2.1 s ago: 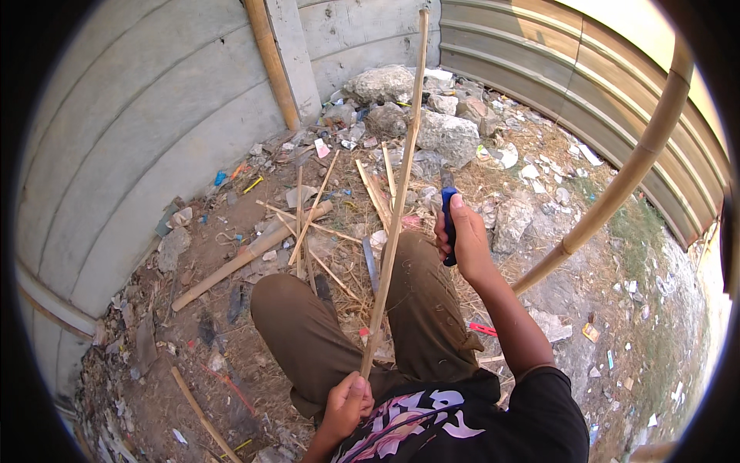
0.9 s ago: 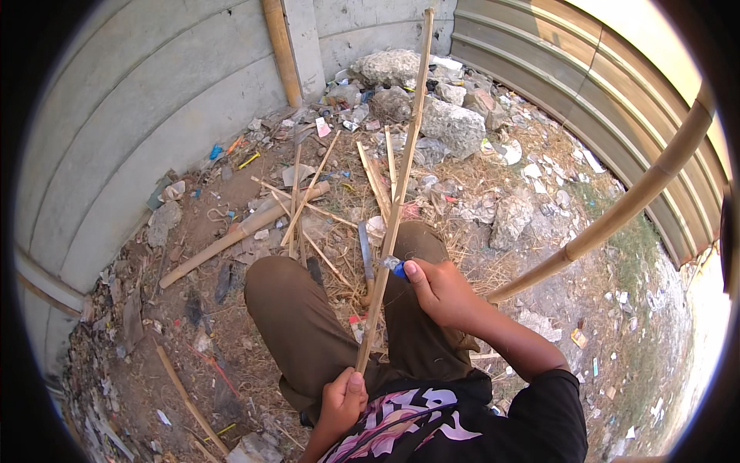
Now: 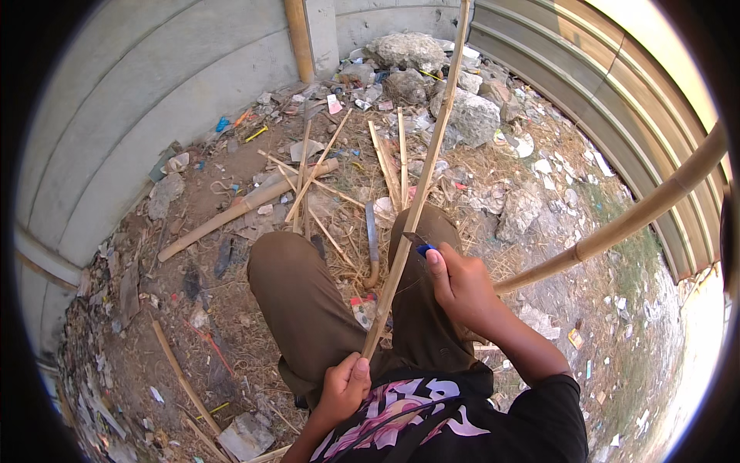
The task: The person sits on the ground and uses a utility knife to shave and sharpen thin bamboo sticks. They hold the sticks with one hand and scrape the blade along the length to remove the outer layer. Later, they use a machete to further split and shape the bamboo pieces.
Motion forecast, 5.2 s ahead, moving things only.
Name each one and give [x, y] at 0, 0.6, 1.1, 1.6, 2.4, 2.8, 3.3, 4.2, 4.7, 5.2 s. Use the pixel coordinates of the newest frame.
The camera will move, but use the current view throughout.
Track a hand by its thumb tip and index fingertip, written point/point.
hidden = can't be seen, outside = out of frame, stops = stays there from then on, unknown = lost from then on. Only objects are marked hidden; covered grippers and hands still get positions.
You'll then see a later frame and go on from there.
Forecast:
long thin bamboo strip: [425, 179] [416, 179] [446, 175] [400, 190] [404, 190] [407, 188] [403, 172] [406, 189] [402, 183] [408, 180]
blue utility knife: [429, 252] [401, 325] [454, 164] [400, 312] [421, 280] [410, 274] [446, 125] [426, 229] [432, 206] [434, 183]
right hand: [433, 253]/[438, 267] [391, 337]/[412, 318] [444, 180]/[460, 186] [393, 321]/[420, 305] [410, 283]/[433, 273] [398, 285]/[427, 271] [433, 138]/[458, 147] [410, 249]/[442, 241] [415, 231]/[444, 221] [419, 209]/[450, 204]

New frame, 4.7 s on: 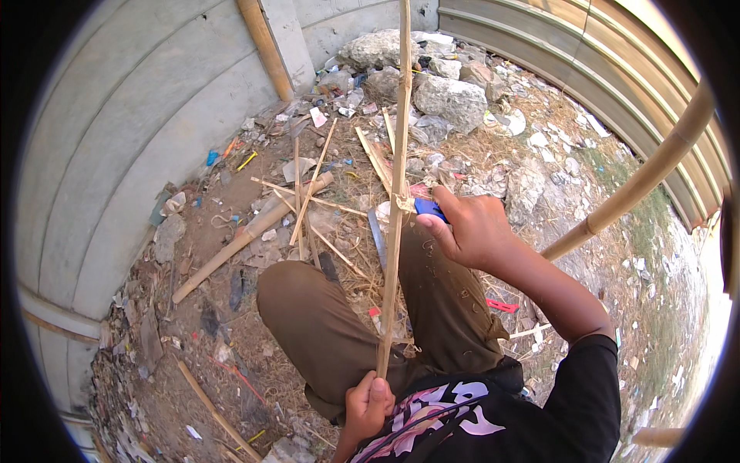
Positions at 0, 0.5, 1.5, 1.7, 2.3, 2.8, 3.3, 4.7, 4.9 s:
long thin bamboo strip: [398, 189] [403, 185] [416, 158] [416, 157] [391, 155] [423, 157] [417, 158] [388, 165] [401, 157]
blue utility knife: [431, 210] [429, 185] [428, 232] [444, 199] [423, 144] [447, 195] [425, 295] [402, 314] [405, 348]
right hand: [418, 240]/[446, 222] [418, 217]/[449, 204] [424, 246]/[456, 217] [432, 226]/[462, 203] [424, 147]/[453, 144] [450, 199]/[457, 207] [422, 301]/[445, 284] [400, 325]/[419, 303] [403, 352]/[425, 332]

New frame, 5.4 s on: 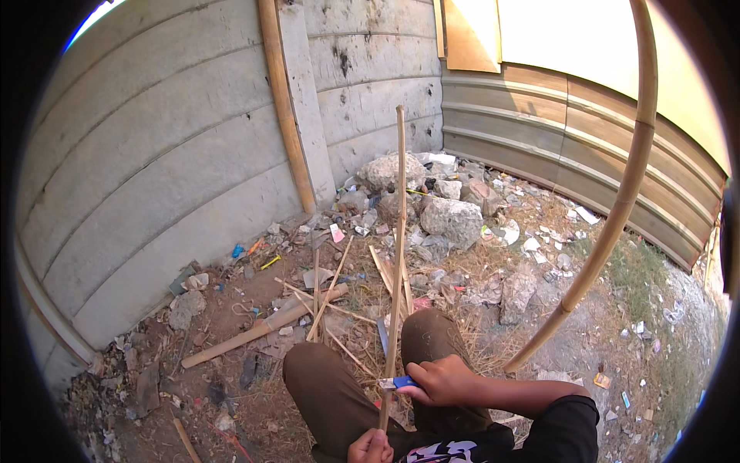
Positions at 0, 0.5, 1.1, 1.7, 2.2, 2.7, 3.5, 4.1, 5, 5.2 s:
long thin bamboo strip: [399, 271] [413, 279] [405, 277] [402, 279] [403, 282] [398, 284] [397, 283] [390, 283] [401, 284] [398, 283]
blue utility knife: [405, 382] [429, 282] [419, 315] [413, 329] [415, 304] [406, 330] [408, 273] [404, 286] [396, 405] [409, 357]
right hand: [404, 382]/[426, 369] [418, 296]/[440, 294] [411, 326]/[433, 317] [411, 336]/[427, 329] [408, 316]/[423, 312] [401, 336]/[416, 330] [403, 283]/[419, 279] [402, 279]/[417, 275] [398, 406]/[413, 392] [403, 370]/[424, 362]

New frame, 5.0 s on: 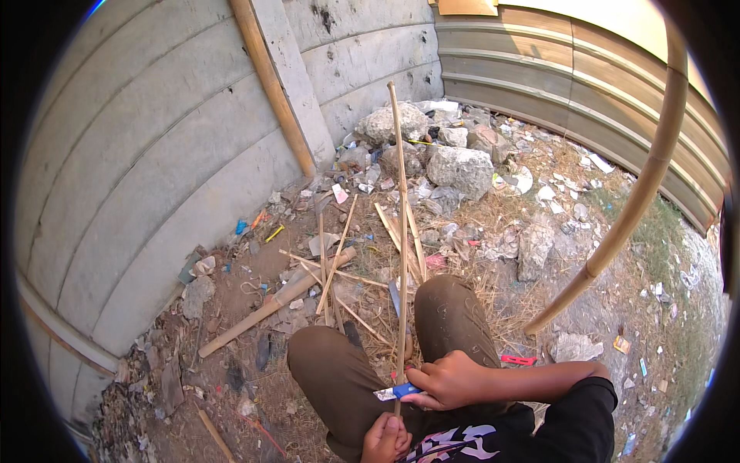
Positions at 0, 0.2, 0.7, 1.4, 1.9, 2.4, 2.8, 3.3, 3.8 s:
long thin bamboo strip: [404, 251] [400, 252] [371, 247] [405, 250] [401, 247] [403, 243] [427, 252] [417, 251] [403, 248]
blue utility knife: [406, 391] [418, 337] [401, 383] [438, 290] [418, 362] [420, 296] [445, 214] [435, 255] [415, 372]
right hand: [408, 393]/[425, 375] [412, 353]/[435, 340] [402, 393]/[424, 368] [435, 298]/[451, 296] [416, 373]/[442, 356] [414, 308]/[439, 302] [436, 227]/[461, 229] [428, 267]/[448, 262] [409, 380]/[431, 367]

